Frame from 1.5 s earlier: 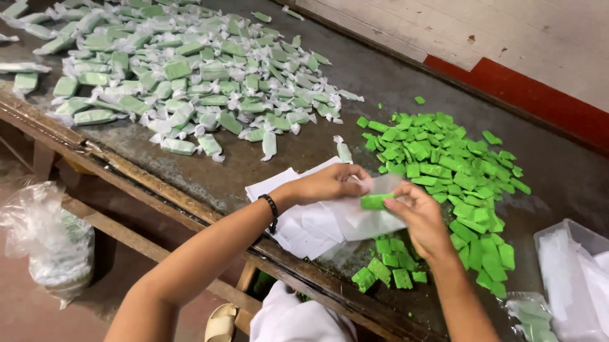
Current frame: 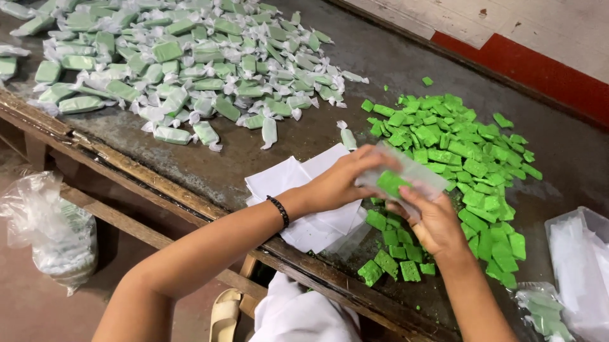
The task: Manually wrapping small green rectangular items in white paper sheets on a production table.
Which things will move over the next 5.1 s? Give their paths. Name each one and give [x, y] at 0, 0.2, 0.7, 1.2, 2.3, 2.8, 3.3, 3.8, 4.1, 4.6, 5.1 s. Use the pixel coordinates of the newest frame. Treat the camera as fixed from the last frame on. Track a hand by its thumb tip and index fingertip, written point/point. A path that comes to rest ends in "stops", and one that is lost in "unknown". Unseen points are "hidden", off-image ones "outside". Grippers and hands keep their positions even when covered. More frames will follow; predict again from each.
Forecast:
green rectangular candy: [392, 183] [384, 192] [383, 190] [384, 200] [398, 185] [399, 206] hidden hidden hidden hidden hidden
green rectangular candy: [470, 278] [470, 278] [470, 278] [470, 278] [470, 278] [470, 278] [470, 278] [433, 205] [383, 194] [346, 238] [347, 242]
white paper wrapper: [402, 178] [390, 187] [388, 184] [385, 198] [398, 185] [399, 206] hidden hidden hidden hidden hidden
white paper wrapper: hidden hidden hidden hidden hidden [332, 166] [340, 172] [333, 178] [356, 190] [356, 179] [349, 185]
left hand: [380, 192]/[406, 163] [383, 182]/[379, 178] [383, 179]/[382, 163] [387, 191]/[388, 187] [385, 195]/[398, 170] [388, 220]/[375, 210] [329, 167]/[310, 152] [331, 142]/[319, 150] [365, 164]/[356, 176] [361, 179]/[359, 153] [356, 173]/[355, 163]
right hand: [403, 189]/[403, 180] [413, 184]/[401, 168] [394, 190]/[417, 164] [395, 194]/[394, 185] [417, 188]/[412, 185] [411, 195]/[421, 192] [465, 266]/[468, 263] [445, 213]/[439, 195] [394, 214]/[397, 190] [356, 229]/[356, 211] [354, 249]/[360, 241]

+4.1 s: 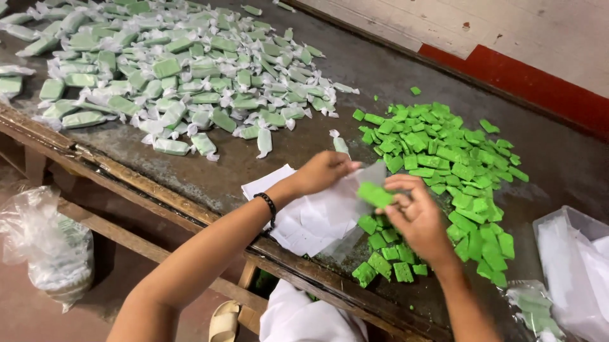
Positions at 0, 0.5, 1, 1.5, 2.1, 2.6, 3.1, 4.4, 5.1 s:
green rectangular candy: [375, 195] [340, 238] [342, 242] [369, 205] [377, 188] [380, 190] [396, 189] [391, 190] [398, 208]
white paper wrapper: [350, 193] [350, 183] [344, 189] [359, 206] [381, 189] [382, 192] [397, 188] [384, 192] [390, 209]
left hand: [357, 168]/[349, 180] [354, 183]/[352, 158] [349, 176]/[348, 167] [362, 210]/[379, 170] [368, 190]/[375, 155] [371, 187]/[377, 158] [366, 164]/[374, 139] [380, 195]/[380, 184] [386, 220]/[381, 215]
right hand: [387, 215]/[389, 192] [350, 231]/[350, 213] [350, 250]/[355, 242] [366, 209]/[401, 175] [394, 194]/[393, 194] [382, 196]/[386, 202] [402, 189]/[400, 189] [395, 200]/[397, 193] [401, 202]/[411, 205]

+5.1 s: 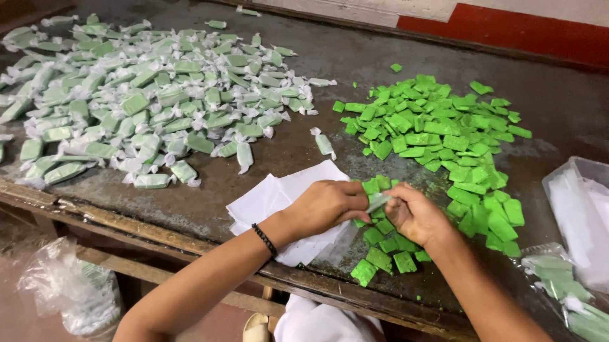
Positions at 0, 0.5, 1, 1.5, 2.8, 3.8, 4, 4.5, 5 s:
green rectangular candy: hidden [465, 232] [391, 183] [359, 196] [372, 183] [359, 197] [362, 200] [364, 191] [370, 191]
white paper wrapper: [317, 178] [324, 187] [333, 167] [350, 202] [376, 182] [368, 185] [364, 188] [365, 191] [371, 191]
left hand: [369, 217]/[365, 211] [302, 181]/[300, 187] [308, 158]/[299, 168] [352, 203]/[357, 170] [326, 157]/[325, 136] [357, 190]/[348, 180] [357, 188]/[351, 177] [357, 198]/[357, 186] [352, 185]/[346, 204]
right hand: [388, 193]/[399, 193] [461, 225]/[477, 212] [397, 195]/[393, 175] [362, 204]/[372, 168] [387, 190]/[383, 185] [366, 197]/[383, 160] [367, 198]/[381, 160] [377, 198]/[379, 191] [395, 184]/[396, 185]

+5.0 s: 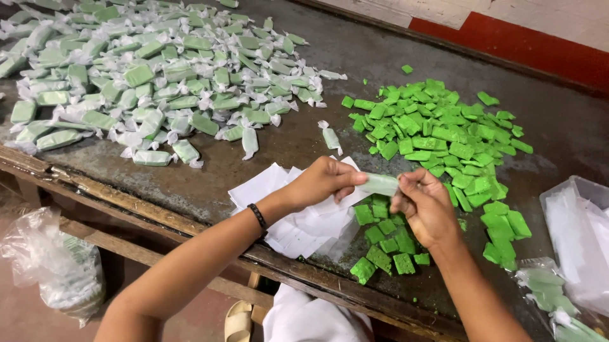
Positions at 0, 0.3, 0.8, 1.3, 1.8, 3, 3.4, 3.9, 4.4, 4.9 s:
green rectangular candy: [381, 184] [380, 204] hidden hidden hidden hidden hidden hidden hidden hidden
green rectangular candy: hidden hidden [439, 195] [397, 171] [363, 196] [378, 183] [375, 189] [375, 178] [371, 188] [370, 196]
white paper wrapper: [381, 184] [380, 204] hidden hidden hidden hidden hidden hidden hidden hidden
white paper wrapper: hidden [325, 171] [331, 181] [341, 172] [354, 190] [379, 184] [383, 188] [375, 175] [372, 184] [373, 193]
left hand: [366, 176]/[357, 195] [372, 225]/[360, 214] [315, 178]/[310, 168] [323, 160]/[324, 137] [357, 185]/[358, 178] [348, 158]/[358, 139] [370, 202]/[367, 195] [363, 178]/[356, 173] [370, 189]/[374, 175] [367, 188]/[370, 181]
right hand: [405, 180]/[406, 181] [390, 191]/[398, 189] [434, 211]/[445, 199] [401, 181]/[408, 166] [367, 205]/[371, 193] [383, 188]/[386, 177] [373, 196]/[376, 184] [403, 182]/[400, 170] [375, 196]/[383, 158] [382, 195]/[382, 186]

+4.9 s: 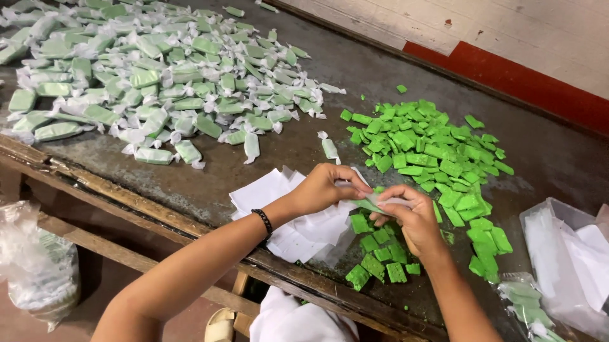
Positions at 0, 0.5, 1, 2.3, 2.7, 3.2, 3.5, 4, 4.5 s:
green rectangular candy: [369, 204] [374, 200] [379, 191] hidden hidden hidden hidden hidden hidden
green rectangular candy: [453, 216] [453, 216] [453, 216] [440, 203] [427, 201] [419, 188] [387, 195] [393, 186] [388, 186]
white paper wrapper: [371, 201] [374, 200] [379, 191] hidden hidden hidden hidden hidden hidden
white paper wrapper: hidden hidden hidden [344, 177] [346, 164] [351, 155] [373, 185] [387, 184] [391, 187]
left hand: [368, 196]/[371, 190] [365, 204]/[363, 195] [366, 198]/[369, 186] [318, 164]/[323, 164] [319, 150]/[325, 149] [346, 148]/[331, 147] [380, 185]/[382, 172] [391, 184]/[390, 157] [386, 178]/[385, 166]
right hand: [380, 204]/[380, 196] [374, 211]/[382, 201] [398, 190]/[398, 190] [449, 207]/[447, 201] [436, 203]/[436, 201] [427, 191]/[431, 185] [399, 195]/[399, 188] [398, 189]/[413, 170] [390, 195]/[398, 188]

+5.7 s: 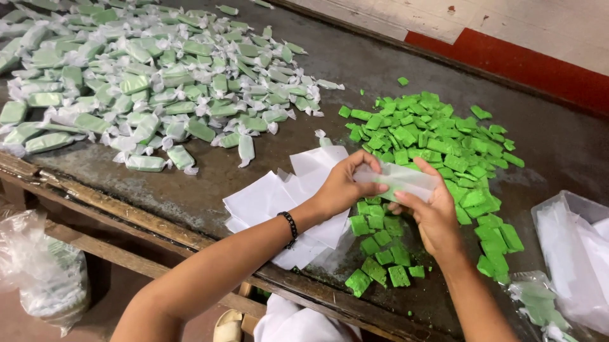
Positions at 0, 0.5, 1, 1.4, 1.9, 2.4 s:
green rectangular candy: [390, 188] [404, 187] [397, 202] [392, 188] [394, 190] [331, 72]
white paper wrapper: [396, 182] [406, 181] [393, 200] [392, 188] [394, 190] [331, 72]
left hand: [389, 189]/[382, 170] [377, 165]/[367, 176] [384, 198]/[387, 193] [383, 190]/[384, 178] [388, 180]/[382, 201] [340, 128]/[339, 106]
right hand: [399, 195]/[420, 161] [416, 192]/[444, 153] [403, 198]/[403, 191] [413, 188]/[408, 185] [416, 186]/[420, 188] [451, 180]/[449, 183]

